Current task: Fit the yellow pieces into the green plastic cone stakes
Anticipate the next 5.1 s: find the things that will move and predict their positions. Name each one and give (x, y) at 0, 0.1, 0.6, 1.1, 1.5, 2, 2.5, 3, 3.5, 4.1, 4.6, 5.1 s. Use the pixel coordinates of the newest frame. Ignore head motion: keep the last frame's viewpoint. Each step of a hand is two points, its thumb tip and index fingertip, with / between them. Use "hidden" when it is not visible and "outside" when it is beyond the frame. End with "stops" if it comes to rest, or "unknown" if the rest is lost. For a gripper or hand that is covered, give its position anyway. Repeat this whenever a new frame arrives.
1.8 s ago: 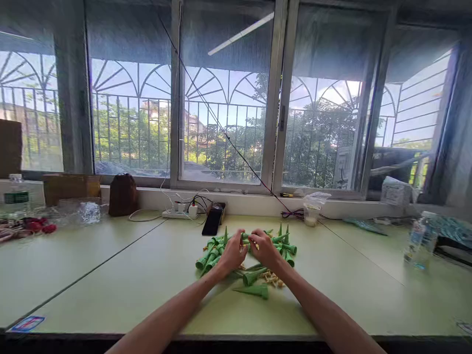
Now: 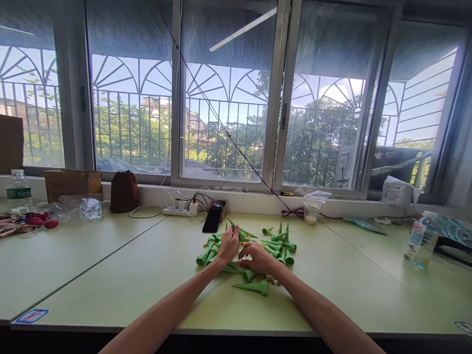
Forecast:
green plastic cone stake: (237, 230) (237, 230) (237, 230) (239, 231) (240, 231) (241, 232) (240, 233) (242, 235) (243, 235) stops
left hand: (239, 225)/(241, 232) (239, 225)/(241, 233) (243, 228)/(241, 232) (245, 229)/(241, 229) (243, 228)/(240, 228) (247, 231)/(243, 229) (245, 229)/(241, 227) (248, 238)/(246, 235) (250, 238)/(246, 236) (250, 238)/(246, 237) (252, 240)/(245, 240) (251, 240)/(246, 241)
right hand: (241, 264)/(238, 261) (243, 262)/(240, 261) (245, 260)/(243, 261) (249, 254)/(245, 257) (250, 251)/(243, 253) (249, 248)/(244, 252) (253, 242)/(249, 243) (254, 236)/(252, 238) (253, 238)/(251, 240) (251, 238)/(251, 241) (252, 240)/(250, 244) (252, 239)/(253, 249)

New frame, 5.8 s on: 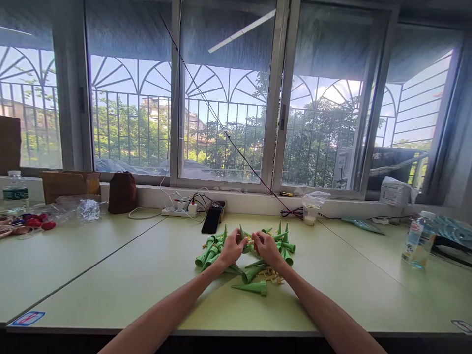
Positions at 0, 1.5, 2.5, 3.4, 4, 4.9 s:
right hand: (252, 233)/(253, 244) (254, 237)/(257, 246) (252, 243)/(259, 255) (252, 243)/(253, 247) (253, 244)/(256, 250) (252, 240)/(254, 248)

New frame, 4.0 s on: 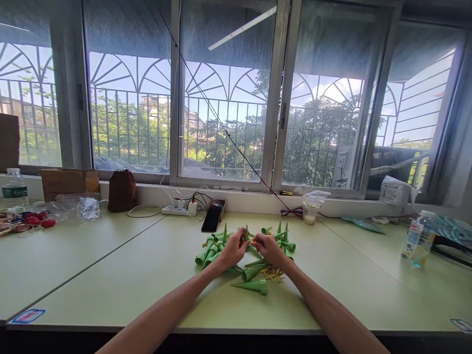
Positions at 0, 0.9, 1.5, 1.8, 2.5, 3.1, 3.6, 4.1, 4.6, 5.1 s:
right hand: (253, 243)/(255, 249) (252, 239)/(254, 247) (253, 239)/(252, 244) (253, 238)/(253, 243) (252, 245)/(249, 240) (252, 245)/(252, 247) (253, 240)/(256, 251) (251, 242)/(253, 249) (252, 245)/(249, 244) (253, 244)/(250, 247)

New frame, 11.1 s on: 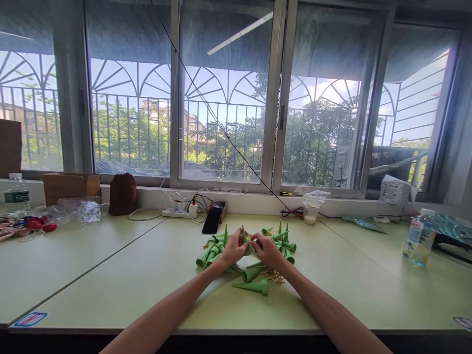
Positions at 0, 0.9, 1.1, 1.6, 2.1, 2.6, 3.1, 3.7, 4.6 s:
right hand: (252, 243)/(250, 243) (252, 246)/(250, 248) (252, 246)/(250, 249) (252, 243)/(252, 250) stops

